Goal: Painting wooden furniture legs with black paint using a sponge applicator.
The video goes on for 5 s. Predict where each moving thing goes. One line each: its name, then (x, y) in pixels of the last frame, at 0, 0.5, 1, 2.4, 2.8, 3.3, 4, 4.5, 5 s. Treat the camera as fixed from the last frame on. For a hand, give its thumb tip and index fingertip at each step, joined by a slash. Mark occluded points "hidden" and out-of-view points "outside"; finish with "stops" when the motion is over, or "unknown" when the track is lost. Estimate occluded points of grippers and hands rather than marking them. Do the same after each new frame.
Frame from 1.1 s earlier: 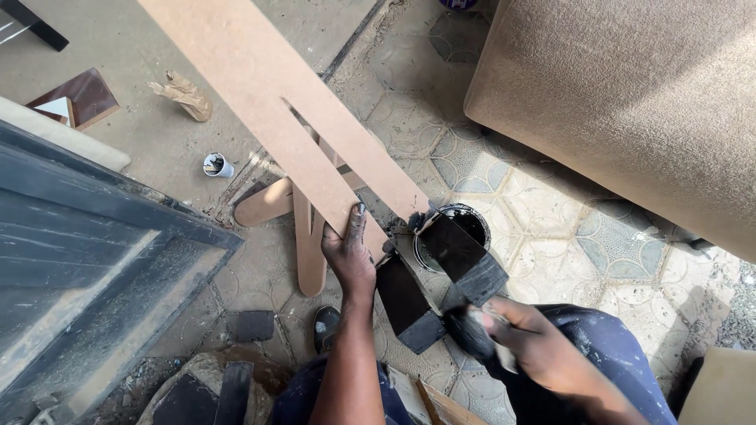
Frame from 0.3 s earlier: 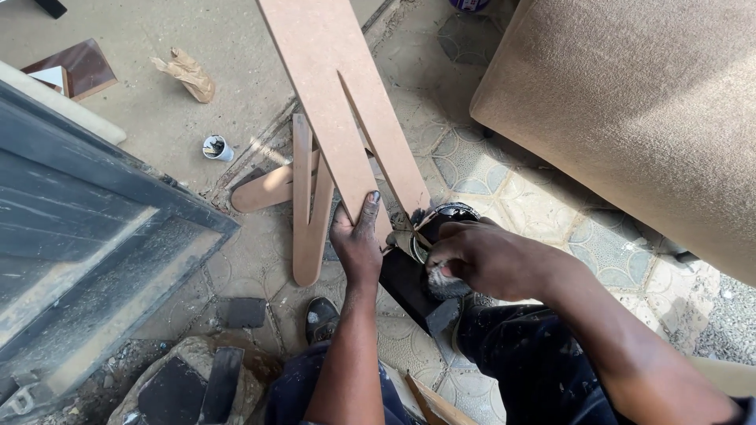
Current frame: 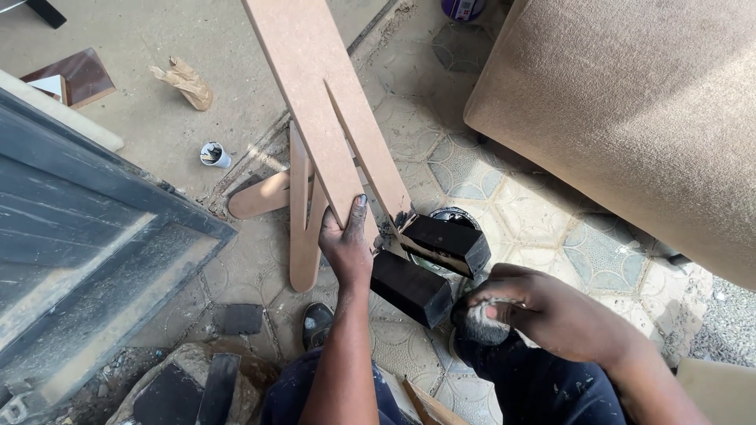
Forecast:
forked wooden furniture leg with black blocks: (357, 159) (329, 159) (326, 163) (395, 162) (399, 164) (400, 173) (403, 186) (405, 209) (402, 216)
paint-soaked sponge applicator: (482, 322) (467, 319) (479, 314) (445, 239) (465, 258) (494, 275) (439, 217) (426, 208) hidden
left hand: (358, 203)/(357, 201) (340, 205)/(343, 201) (340, 205)/(343, 201) (393, 208)/(387, 215) (396, 206)/(390, 216) (395, 206)/(389, 219) (390, 209)/(389, 217) (381, 222)/(383, 218) (352, 229)/(367, 234)
right hand: (484, 312)/(469, 310) (465, 329)/(465, 314) (474, 314)/(471, 307) (449, 235)/(437, 230) (470, 254)/(452, 249) (494, 258)/(475, 267) (448, 219)/(437, 200) (452, 210)/(435, 195) (457, 200)/(445, 193)

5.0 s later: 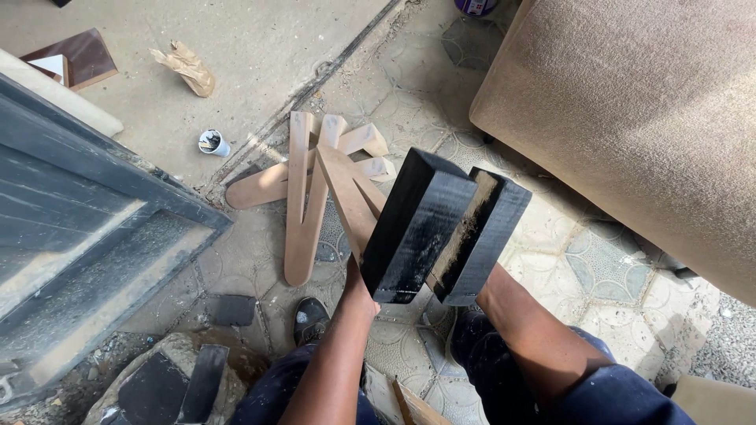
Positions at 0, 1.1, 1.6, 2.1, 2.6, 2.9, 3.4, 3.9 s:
forked wooden furniture leg with black blocks: (402, 218) (352, 216) (345, 209) (355, 212) (351, 211) (353, 208) (355, 210) (359, 201)
paint-soaked sponge applicator: hidden (486, 186) (444, 239) (434, 245) (461, 222) (429, 252) (470, 224) (460, 235)
left hand: (349, 230)/(364, 235) (302, 232)/(320, 232) (345, 230)/(337, 228) (358, 229)/(338, 228) (358, 233)/(347, 228) (363, 230)/(345, 224) (363, 229)/(351, 226) (370, 220)/(349, 224)
right hand: (459, 206)/(446, 197) (498, 182)/(492, 186) (451, 232)/(442, 231) (446, 254)/(431, 245) (457, 229)/(449, 215) (430, 258)/(419, 246) (461, 227)/(474, 227) (442, 246)/(458, 234)

